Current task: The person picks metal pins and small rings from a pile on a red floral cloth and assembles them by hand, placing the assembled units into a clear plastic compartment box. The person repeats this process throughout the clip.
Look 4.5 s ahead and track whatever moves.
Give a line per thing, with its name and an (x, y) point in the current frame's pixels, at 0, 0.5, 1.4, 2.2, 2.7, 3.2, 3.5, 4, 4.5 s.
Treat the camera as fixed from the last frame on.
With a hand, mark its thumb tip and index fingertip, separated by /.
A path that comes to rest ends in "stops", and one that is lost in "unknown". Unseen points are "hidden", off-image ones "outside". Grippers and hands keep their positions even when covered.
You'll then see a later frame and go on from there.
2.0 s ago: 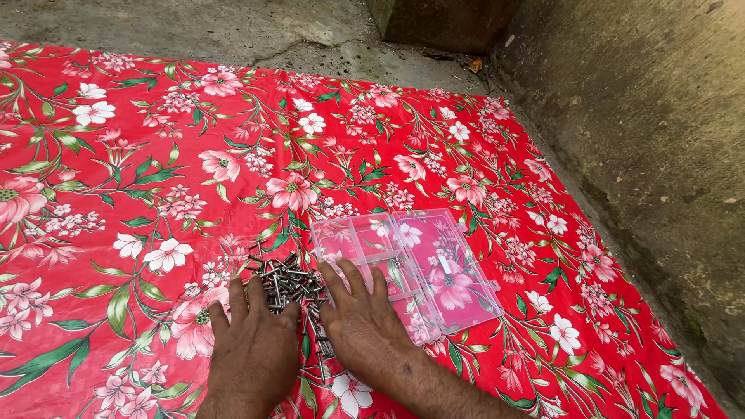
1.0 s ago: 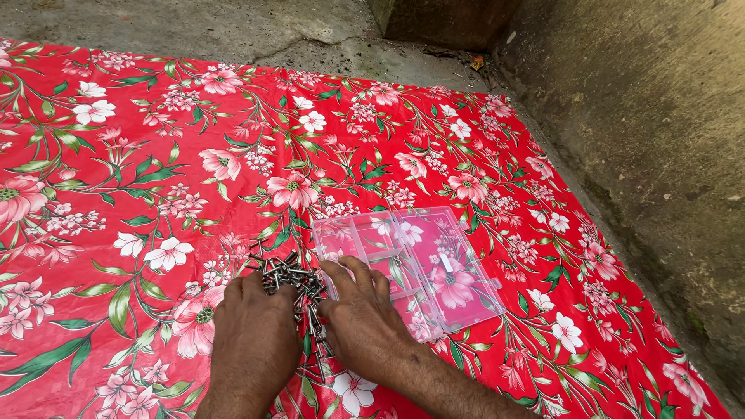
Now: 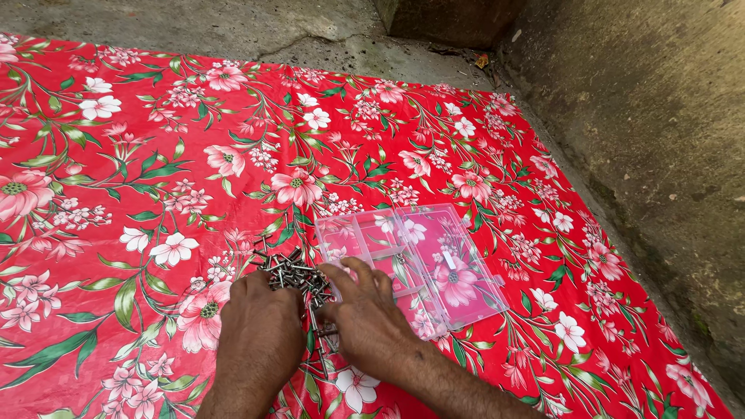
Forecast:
left hand: (295, 317)/(298, 301) (296, 313)/(296, 294) (319, 280)/(311, 260) (337, 264)/(327, 241) (338, 252)/(339, 225) (316, 244)/(317, 240) (316, 246)/(307, 236) stops
right hand: (346, 333)/(326, 325) (341, 336)/(339, 329) (336, 255)/(335, 262) (347, 242)/(342, 252) (355, 235)/(332, 244) (336, 250)/(323, 243) (337, 262)/(325, 243) (332, 264)/(330, 248) (333, 264)/(333, 249)

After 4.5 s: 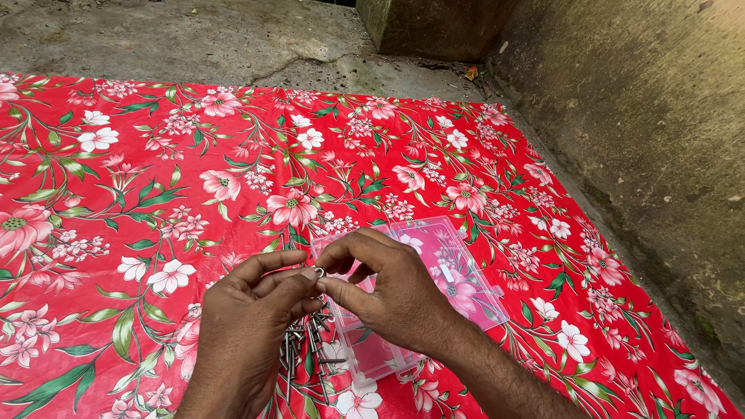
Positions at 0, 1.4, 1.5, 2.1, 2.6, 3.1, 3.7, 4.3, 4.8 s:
small metal ring and pin unit: (319, 272) (322, 276) (324, 274) (380, 239) hidden hidden hidden hidden hidden
left hand: (308, 269)/(302, 259) (307, 268)/(305, 257) (312, 269)/(308, 258) (311, 271)/(311, 269) (306, 274)/(310, 271) (308, 274)/(312, 273) (306, 277)/(310, 276) (241, 308)/(250, 303) (259, 342)/(264, 306)
right hand: (323, 285)/(323, 270) (326, 287)/(321, 270) (326, 286)/(324, 272) (388, 245)/(384, 234) (410, 282)/(408, 276) (409, 287)/(403, 270) (402, 290)/(402, 266) (370, 280)/(361, 267) (315, 366)/(281, 339)

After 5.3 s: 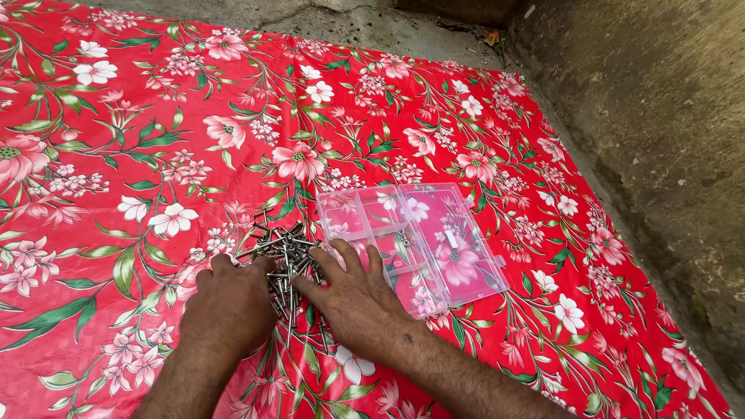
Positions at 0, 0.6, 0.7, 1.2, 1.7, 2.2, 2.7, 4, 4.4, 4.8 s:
left hand: (265, 297)/(269, 263) (276, 309)/(285, 285) (273, 301)/(285, 276) (272, 297)/(279, 264) (274, 304)/(281, 267) (285, 292)/(292, 263) (290, 289)/(292, 264) (310, 234)/(317, 229) (312, 233)/(301, 215) (313, 229)/(301, 209)
right hand: (330, 306)/(299, 279) (332, 297)/(325, 282) (337, 300)/(314, 266) (338, 304)/(304, 272) (341, 301)/(317, 269) (330, 298)/(315, 275) (332, 307)/(325, 298) (327, 243)/(329, 233) (331, 241)/(320, 222) (328, 245)/(323, 214)

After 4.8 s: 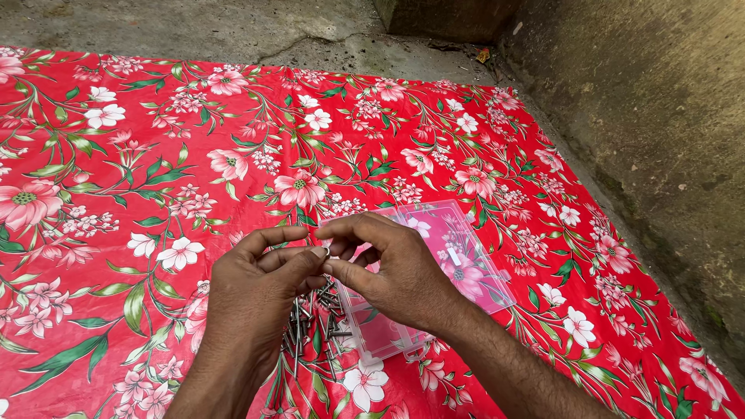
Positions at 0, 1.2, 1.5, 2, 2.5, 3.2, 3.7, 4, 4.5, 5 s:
small metal ring and pin unit: (326, 251) (327, 253) (328, 254) (329, 256) (325, 259) (329, 258) (367, 231) (400, 222) (411, 234) hidden
left hand: (314, 251)/(303, 232) (314, 246)/(302, 232) (315, 245)/(305, 232) (318, 254)/(307, 236) (315, 258)/(307, 237) (320, 253)/(310, 242) stops
right hand: (329, 267)/(323, 236) (332, 264)/(330, 250) (333, 268)/(328, 249) (330, 269)/(332, 251) (334, 269)/(327, 252) (335, 270)/(331, 252) (371, 237)/(369, 226) (405, 227)/(404, 217) (418, 240)/(416, 231) (428, 240)/(419, 236)

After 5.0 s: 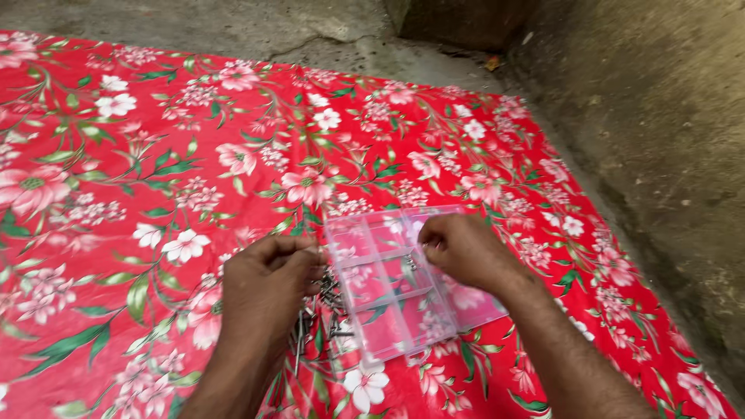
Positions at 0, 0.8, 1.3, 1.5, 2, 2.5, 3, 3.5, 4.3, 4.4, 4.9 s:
left hand: (312, 253)/(315, 246) (312, 249)/(316, 248) (312, 251)/(316, 249) (310, 252)/(314, 249) (264, 261)/(267, 253) (289, 323)/(287, 270) (291, 328)/(281, 281) (289, 326)/(280, 285) (294, 333)/(279, 285) stops
right hand: (433, 247)/(424, 243) (425, 278)/(422, 267) (418, 276)/(424, 256) (418, 277)/(422, 254) (398, 257)/(400, 246) (344, 318)/(310, 272) (341, 306)/(313, 263) (333, 327)/(295, 276) (327, 312)/(302, 267) (330, 314)/(302, 272) (327, 309)/(304, 274)

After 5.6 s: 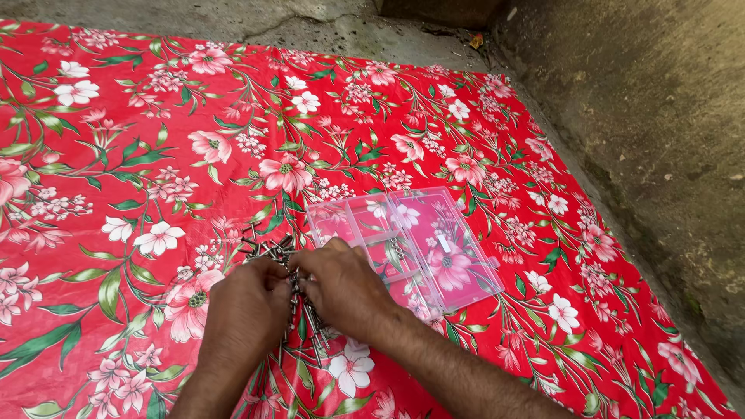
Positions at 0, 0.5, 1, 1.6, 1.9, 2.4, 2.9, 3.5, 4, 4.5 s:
left hand: (285, 282)/(282, 275) (286, 265)/(288, 264) (288, 266)/(289, 261) (288, 262)/(292, 258) (291, 255)/(297, 251) (305, 251)/(301, 249) (303, 253)/(301, 251) (305, 260)/(303, 253) (304, 259)/(304, 252) (310, 259)/(308, 249)
right hand: (307, 284)/(294, 265) (344, 233)/(335, 214) (392, 247)/(410, 196) (390, 238)/(407, 197) (373, 204)/(371, 187) (324, 272)/(311, 246) (320, 265)/(315, 253) (321, 273)/(318, 259) (321, 269)/(316, 256) (325, 269)/(317, 252)

